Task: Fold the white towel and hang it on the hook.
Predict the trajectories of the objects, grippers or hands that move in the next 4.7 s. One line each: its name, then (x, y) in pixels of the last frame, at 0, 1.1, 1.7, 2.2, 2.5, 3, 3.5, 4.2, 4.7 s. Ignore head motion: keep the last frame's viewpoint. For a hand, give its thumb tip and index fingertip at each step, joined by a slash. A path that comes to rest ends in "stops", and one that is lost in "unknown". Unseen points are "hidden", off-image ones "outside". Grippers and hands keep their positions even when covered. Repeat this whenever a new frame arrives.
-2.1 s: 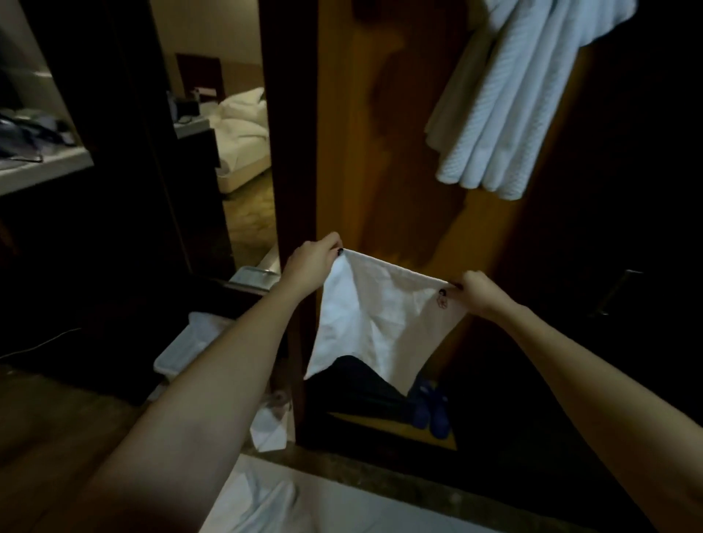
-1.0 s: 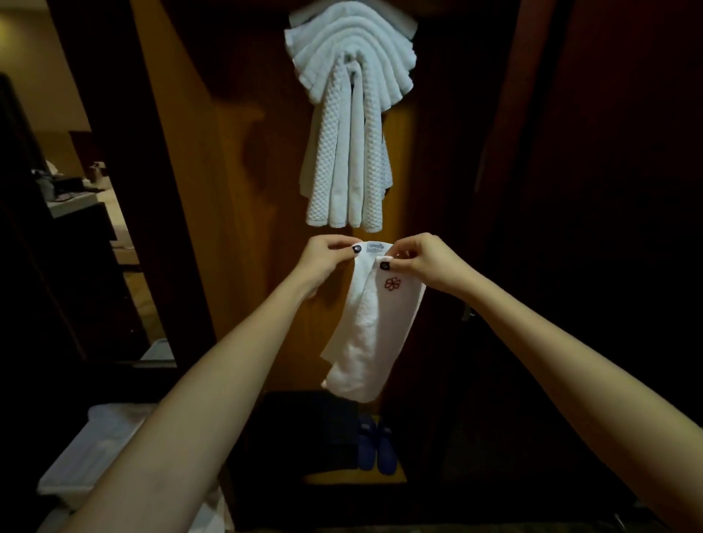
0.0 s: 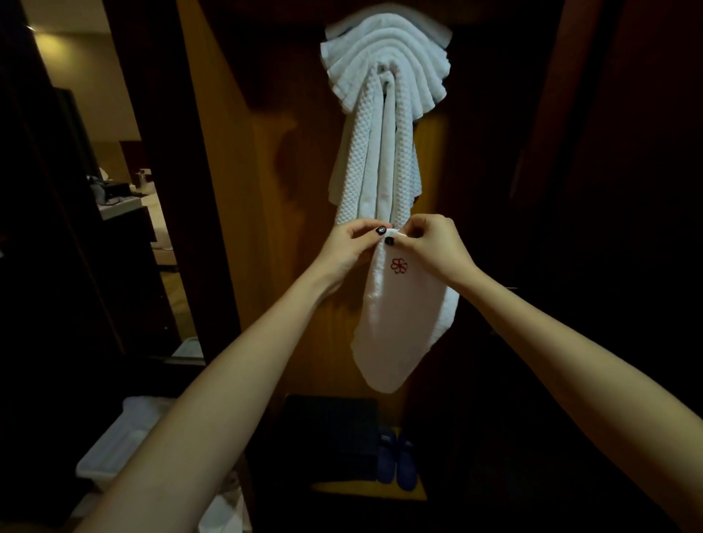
small white towel with red flower: (401, 313) (393, 384) (412, 422) (413, 467) (419, 448) (420, 435) (415, 445) (402, 400) (415, 366)
left hand: (385, 232)/(392, 227) (352, 315)/(362, 308) (347, 364)/(355, 352) (375, 377)/(388, 369) (402, 375)/(405, 370) (405, 375)/(414, 364) (415, 375)/(411, 364) (395, 340)/(395, 330) (393, 373)/(378, 356)
right hand: (387, 232)/(401, 242) (428, 337)/(436, 338) (432, 382)/(446, 395) (425, 386)/(425, 396) (419, 383)/(412, 387) (423, 383)/(415, 379) (409, 381)/(406, 376) (408, 354)/(411, 351) (428, 298)/(428, 296)

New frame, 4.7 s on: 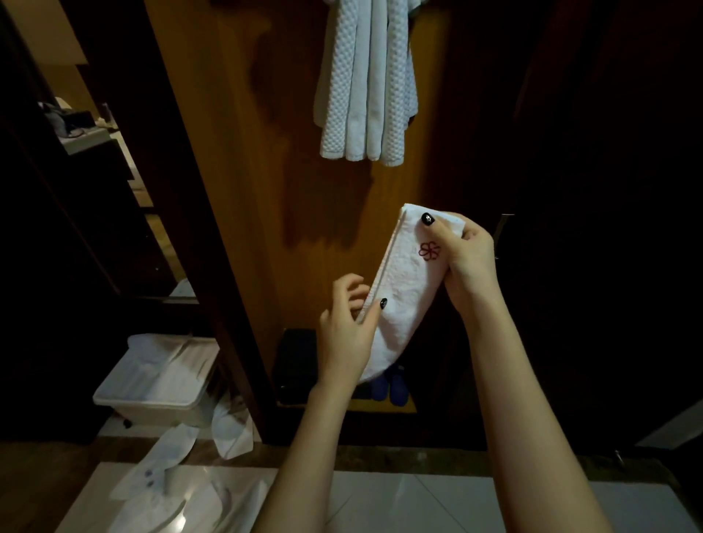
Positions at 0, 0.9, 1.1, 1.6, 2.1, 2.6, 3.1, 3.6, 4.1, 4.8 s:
small white towel with red flower: (404, 291) (385, 277) (391, 263) (404, 256) (420, 250) (427, 249) (421, 252) (401, 221) (391, 85) outside
left hand: (382, 299)/(366, 283) (378, 307)/(372, 308) (379, 303)/(367, 315) (396, 308)/(373, 315) (377, 315)/(369, 299) (375, 319)/(368, 302) (358, 310)/(353, 309) (326, 238)/(323, 236) (302, 86)/(305, 73) outside
right hand: (420, 219)/(419, 218) (393, 173)/(385, 176) (396, 163)/(380, 171) (410, 156)/(412, 158) (456, 156)/(460, 161) (471, 165)/(475, 168) (478, 183)/(483, 186) (482, 168)/(478, 181) (488, 63)/(494, 64) outside

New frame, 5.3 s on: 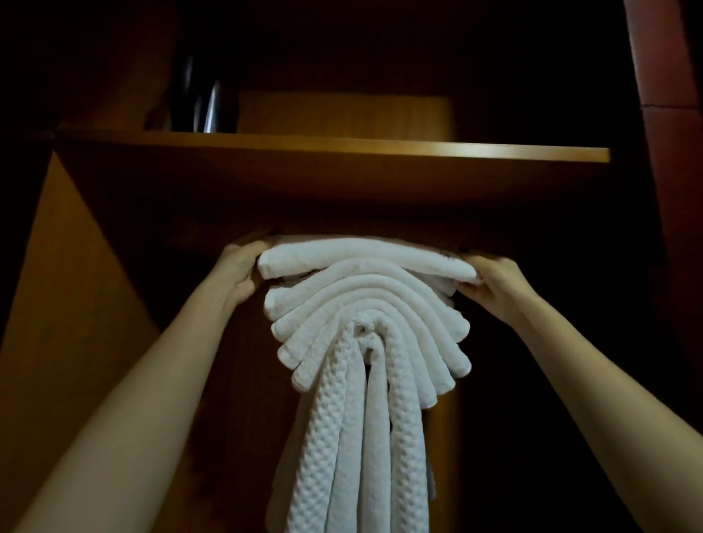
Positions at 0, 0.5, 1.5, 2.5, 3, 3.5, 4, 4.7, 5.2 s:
left hand: (278, 243)/(280, 238) (269, 260)/(288, 269) (239, 436)/(235, 358) unknown
right hand: (461, 266)/(456, 266) (461, 287)/(455, 321) (393, 448)/(411, 386) unknown

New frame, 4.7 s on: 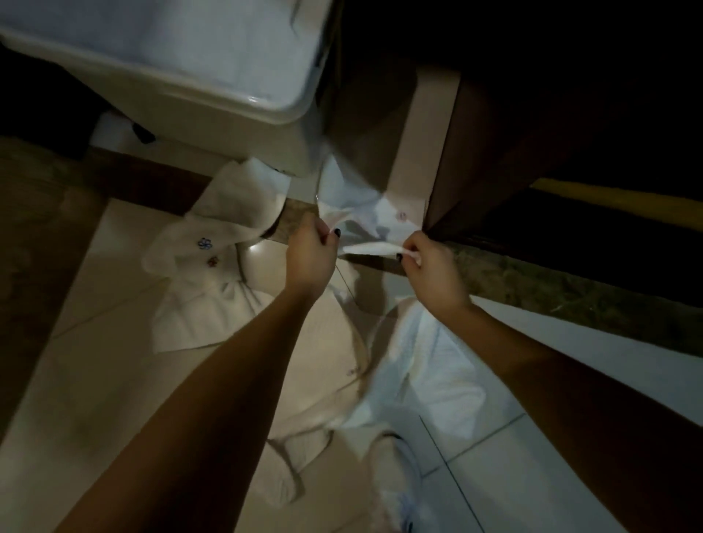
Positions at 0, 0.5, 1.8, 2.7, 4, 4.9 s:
small white towel with red flower: (366, 214) (676, 373) hidden hidden hidden hidden
left hand: (334, 231)/(326, 237) (293, 170)/(339, 154) unknown

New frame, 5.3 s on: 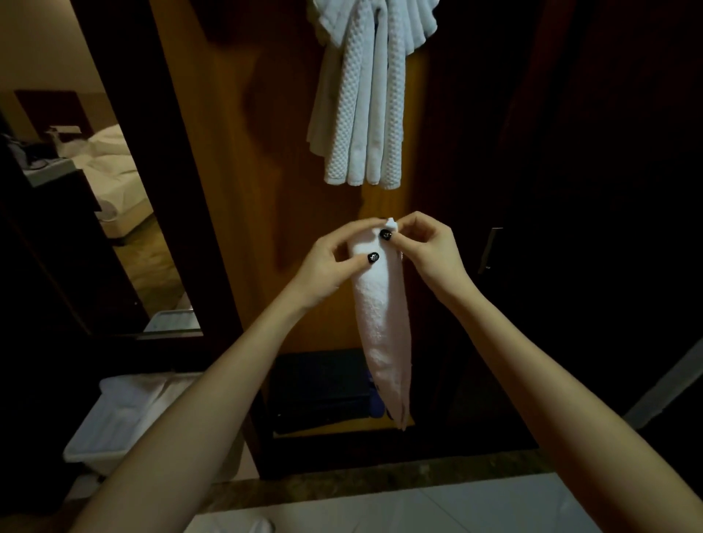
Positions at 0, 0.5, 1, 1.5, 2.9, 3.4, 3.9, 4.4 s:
small white towel with red flower: (383, 319) (363, 279) (362, 253) (375, 270) (367, 254) (383, 187) (384, 62) outside
left hand: (373, 257)/(384, 221) (350, 217)/(348, 206) (340, 194)/(346, 184) (320, 234)/(313, 213) (318, 212)/(307, 195) (312, 164)/(310, 152) (305, 50)/(306, 21) outside
right hand: (384, 232)/(390, 237) (373, 299)/(379, 295) (383, 324)/(387, 333) (445, 292)/(444, 304) (436, 285)/(436, 283) (462, 204)/(453, 195) (479, 79)/(472, 60) outside

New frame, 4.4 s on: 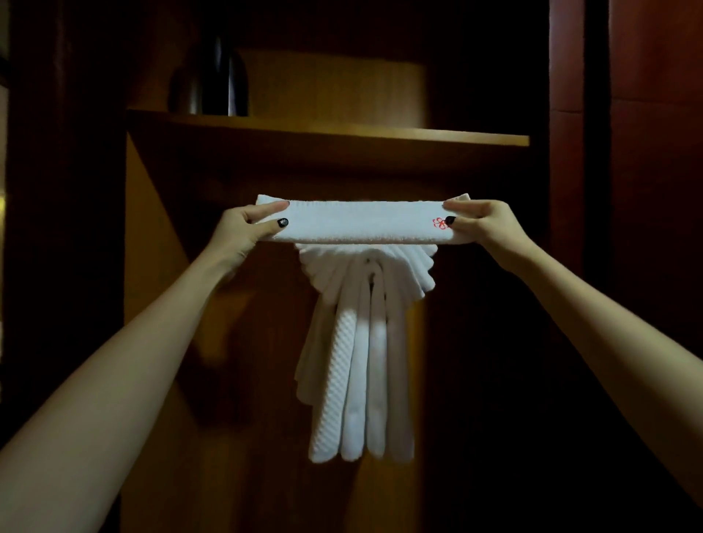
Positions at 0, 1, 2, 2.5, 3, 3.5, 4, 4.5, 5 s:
small white towel with red flower: (364, 221) (370, 201) (371, 208) (367, 205) hidden hidden hidden hidden hidden
left hand: (286, 222)/(287, 201) (302, 216)/(308, 225) (351, 218)/(347, 209) (295, 258)/(292, 226) outside outside outside unknown
right hand: (450, 220)/(447, 205) (427, 223)/(430, 239) (390, 212)/(384, 212) (353, 246)/(353, 215) outside/(118, 524) outside outside outside outside

